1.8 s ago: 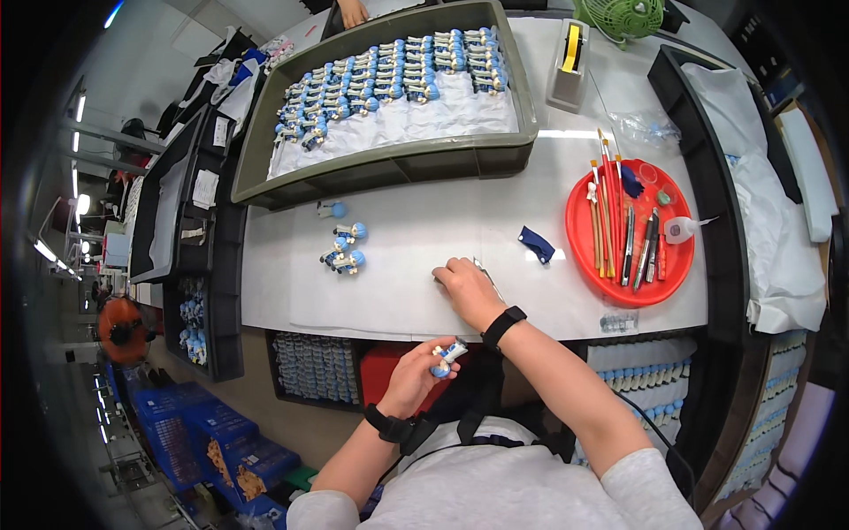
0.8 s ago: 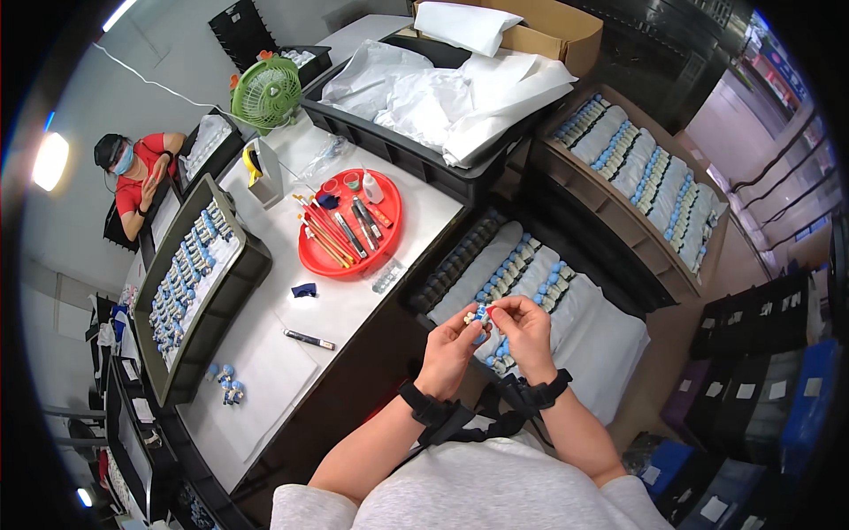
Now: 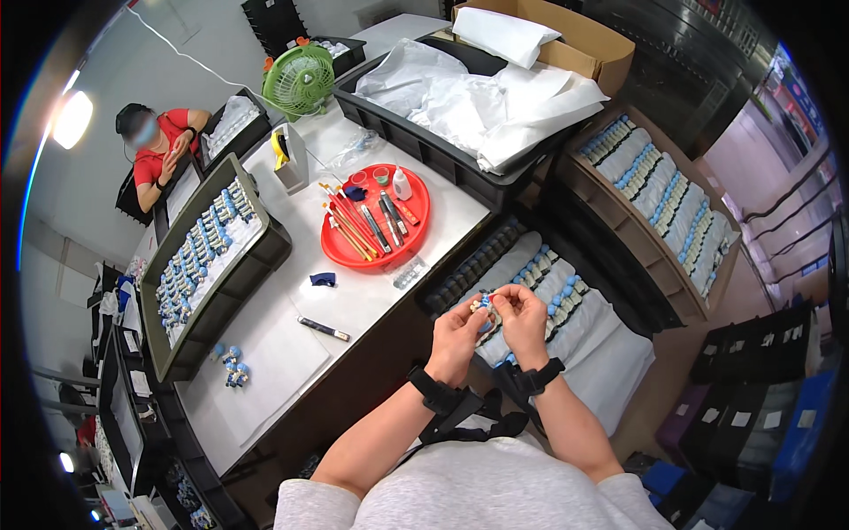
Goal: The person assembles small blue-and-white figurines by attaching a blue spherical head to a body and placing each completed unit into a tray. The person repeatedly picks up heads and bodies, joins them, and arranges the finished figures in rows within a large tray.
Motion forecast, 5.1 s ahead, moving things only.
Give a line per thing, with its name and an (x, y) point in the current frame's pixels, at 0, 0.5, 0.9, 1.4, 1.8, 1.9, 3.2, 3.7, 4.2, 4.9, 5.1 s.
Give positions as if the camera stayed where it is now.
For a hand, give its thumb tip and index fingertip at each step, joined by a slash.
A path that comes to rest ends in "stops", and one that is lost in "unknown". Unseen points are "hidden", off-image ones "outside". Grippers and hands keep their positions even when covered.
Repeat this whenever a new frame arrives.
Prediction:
small red sanding block: (492, 299) (485, 303) (434, 307) (380, 310) (294, 355) stops
blue-and-white figurine: (483, 309) (477, 306) (473, 308) (328, 325) (267, 372) (281, 362) (556, 389) (551, 390) hidden hidden hidden
left hand: (485, 308)/(485, 297) (480, 310)/(478, 296) (474, 312)/(472, 297) (323, 329)/(329, 314) (264, 381)/(264, 371) (276, 371)/(275, 361) (541, 397)/(543, 392) (536, 399)/(538, 391) (521, 407)/(529, 396) (512, 392)/(517, 385) (514, 367)/(508, 355)
right hand: (495, 297)/(494, 295) (490, 298)/(490, 297) (483, 299)/(485, 297) (384, 312)/(382, 305) (297, 356)/(290, 345) (297, 353)/(281, 331) (551, 394)/(558, 386) (547, 395)/(552, 387) (529, 369)/(534, 355) stops

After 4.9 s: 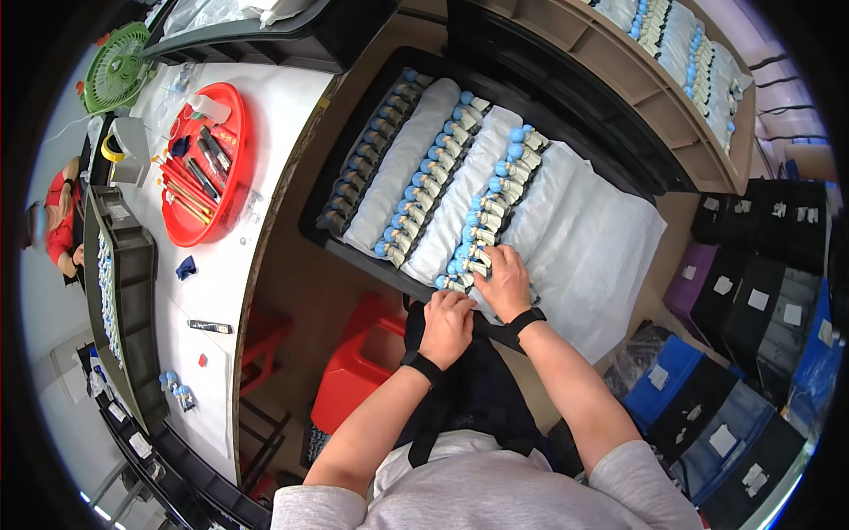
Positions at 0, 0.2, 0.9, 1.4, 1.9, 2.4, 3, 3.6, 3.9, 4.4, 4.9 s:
small red sanding block: (203, 360) (203, 360) (203, 360) (203, 360) (203, 360) (203, 360) (168, 320) (183, 341) (182, 328) (183, 311) (185, 303)
blue-and-white figurine: (448, 284) (446, 284) (547, 274) (533, 284) hidden hidden hidden hidden hidden hidden hidden
blue-and-white figurine: (468, 268) (472, 269) (604, 294) (574, 314) (425, 325) (201, 432) (158, 388) (171, 379) (176, 376) (177, 361) (189, 338)
left hand: (468, 315)/(473, 303) (461, 280)/(451, 264) (546, 272)/(545, 257) (523, 280)/(525, 270) (430, 318)/(437, 289) (217, 425)/(216, 412) (175, 377)/(179, 358) (197, 351)/(201, 325) (205, 348)/(207, 325) (207, 332)/(209, 314) (206, 327)/(202, 306)
right hand: (480, 275)/(487, 250) (477, 278)/(490, 256) (603, 304)/(599, 297) (570, 321)/(567, 314) (458, 315)/(455, 299) (223, 354)/(216, 349) (181, 310)/(186, 297) (212, 322)/(214, 309) (212, 312)/(215, 300) (214, 297)/(215, 286) (201, 282)/(210, 270)

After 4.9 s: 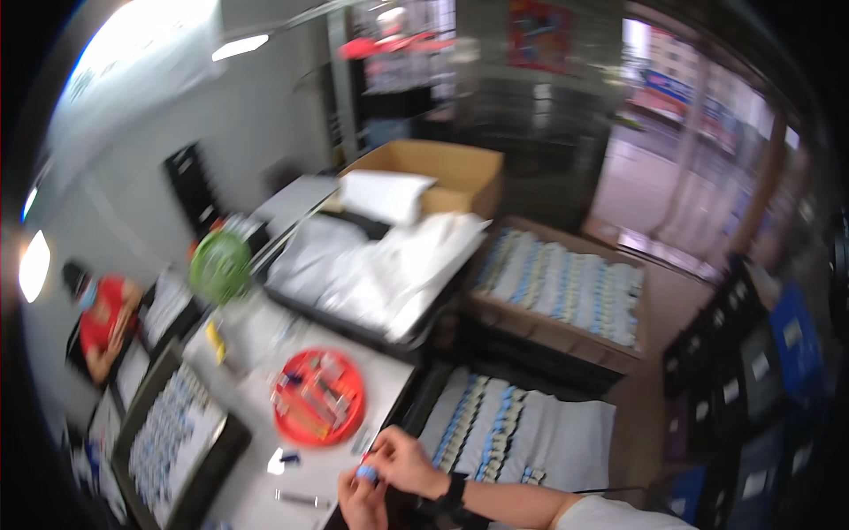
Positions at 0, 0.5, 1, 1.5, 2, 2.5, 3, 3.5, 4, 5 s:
small red sanding block: (367, 457) (373, 451) (380, 445) (387, 438) (367, 466) (364, 452) (341, 477) (288, 514) stops
blue-and-white figurine: (367, 473) (377, 463) (374, 462) (373, 468) (365, 475) (367, 482) (268, 511) outside (365, 495) (536, 465)
left hand: (363, 476)/(359, 467) (370, 467)/(366, 452) (371, 460)/(371, 448) (359, 470)/(365, 457) (358, 474)/(362, 463) (367, 484)/(365, 471) (261, 519)/(262, 507) outside (350, 495)/(358, 488) (520, 510)/(522, 497)
right hand: (371, 452)/(378, 448) (380, 443)/(385, 438) (377, 443)/(385, 436) (397, 432)/(412, 422) (380, 460)/(393, 449) (374, 446)/(389, 439) (348, 474)/(356, 468) (297, 516)/(298, 510) (374, 501)/(370, 490) (540, 471)/(541, 464)

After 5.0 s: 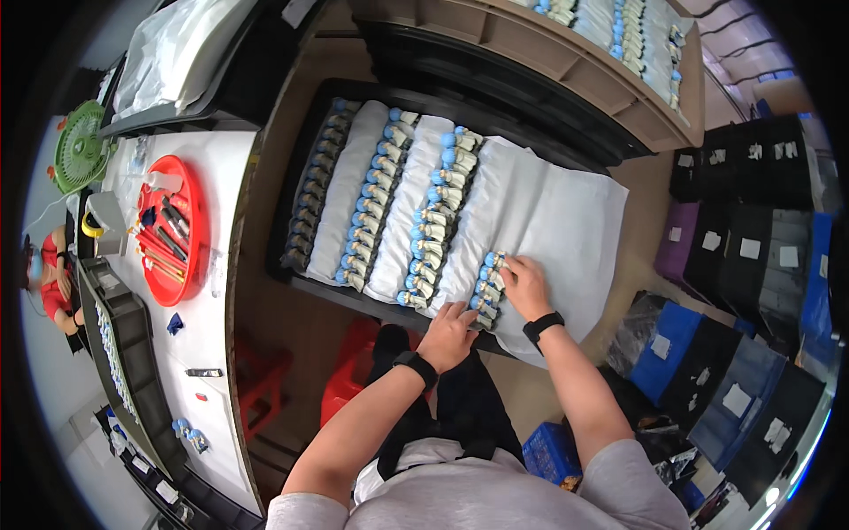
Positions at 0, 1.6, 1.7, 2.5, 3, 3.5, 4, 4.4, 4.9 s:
blue-and-white figurine: (428, 233) (499, 228) (507, 229) (502, 234) (507, 226) (513, 219) (518, 211) stops
blue-and-white figurine: (430, 219) (430, 219) (430, 219) (430, 219) (449, 212) (449, 211) (530, 205) (523, 212) hidden
left hand: (472, 335)/(476, 314) (449, 330)/(450, 315) (449, 330)/(451, 315) (454, 324)/(455, 309) (436, 326)/(436, 311) (434, 325)/(435, 311) (442, 329)/(441, 314) (443, 332)/(442, 318) (434, 329)/(435, 314)
right hand: (505, 270)/(506, 258) (492, 252)/(499, 241) (506, 250)/(515, 239) (489, 232)/(490, 223) (452, 221)/(456, 209) (454, 220)/(453, 210) (529, 226)/(534, 214) (516, 229)/(523, 220) (467, 188)/(474, 170)

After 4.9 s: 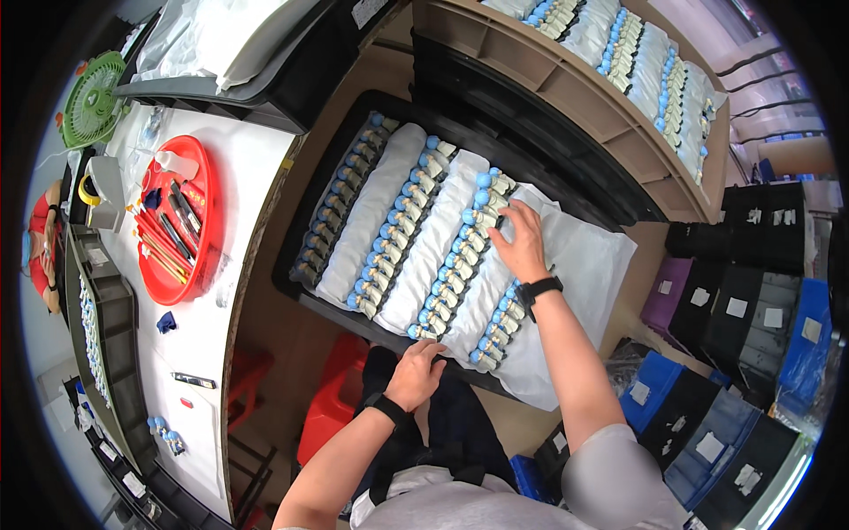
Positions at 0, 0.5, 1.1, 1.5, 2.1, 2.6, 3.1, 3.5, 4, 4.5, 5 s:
blue-and-white figurine: (486, 217) (489, 202) (557, 234) stops
blue-and-white figurine: (494, 184) (494, 184) (494, 184) (494, 184) (500, 186) (555, 216) stops
white tissue liner sheet: (586, 278) (586, 278) (586, 278) (586, 278) (586, 278) (586, 278) (586, 278) (586, 278) (586, 278) (586, 278) (569, 308)
left hand: (442, 364)/(444, 350) (433, 361)/(434, 346) (444, 367)/(445, 351) (447, 366)/(447, 350) (426, 364)/(426, 348) (438, 367)/(438, 351) (451, 372)/(453, 356) (464, 387)/(468, 373) (459, 384)/(463, 370) stops
right hand: (492, 229)/(502, 213) (482, 228)/(487, 215) (545, 253)/(553, 243) (549, 242)/(553, 233) (509, 198)/(509, 184) (558, 226)/(561, 216) (565, 264)/(565, 255) (496, 364)/(492, 346) (504, 342)/(505, 316) (521, 307)/(520, 292) (589, 324)/(615, 312)

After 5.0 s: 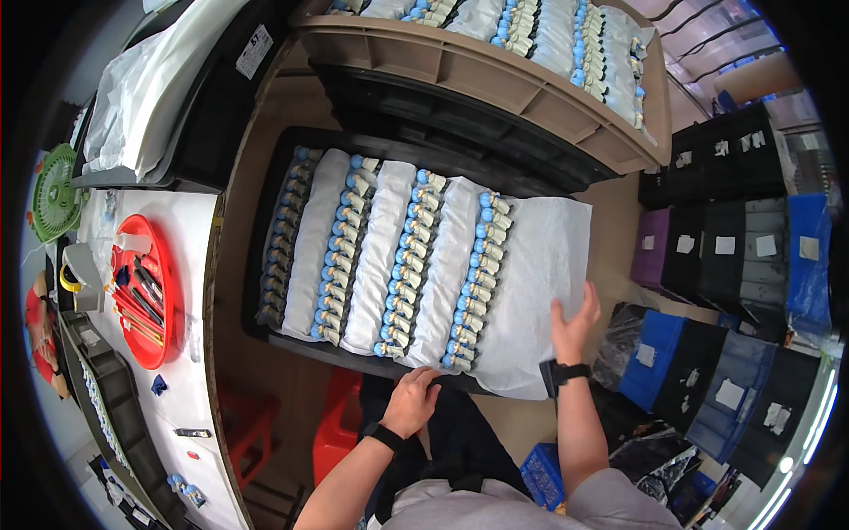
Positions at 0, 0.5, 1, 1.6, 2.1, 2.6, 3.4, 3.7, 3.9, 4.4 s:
white tissue liner sheet: (535, 291) (542, 297) (474, 258) (442, 276) (438, 268) (448, 269) (457, 257) stops
blue-and-white figurine: hidden hidden hidden hidden hidden (168, 493) (160, 482) (141, 472) (162, 487) (236, 484)
left hand: (437, 388)/(438, 374) (483, 413)/(471, 370) (451, 387)/(383, 337) (420, 354)/(418, 343) (412, 354)/(400, 343) (289, 394)/(284, 384) (169, 475)/(160, 468) (155, 441)/(155, 420) (187, 428)/(186, 396) (258, 405)/(258, 363)
right hand: (560, 303)/(586, 284) (540, 359)/(552, 327) (396, 330)/(417, 282) (465, 316)/(466, 287) (420, 354)/(414, 310) (422, 342)/(412, 298) (362, 301)/(354, 280) (236, 402)/(234, 393) (232, 410)/(233, 430) (325, 433)/(309, 386)

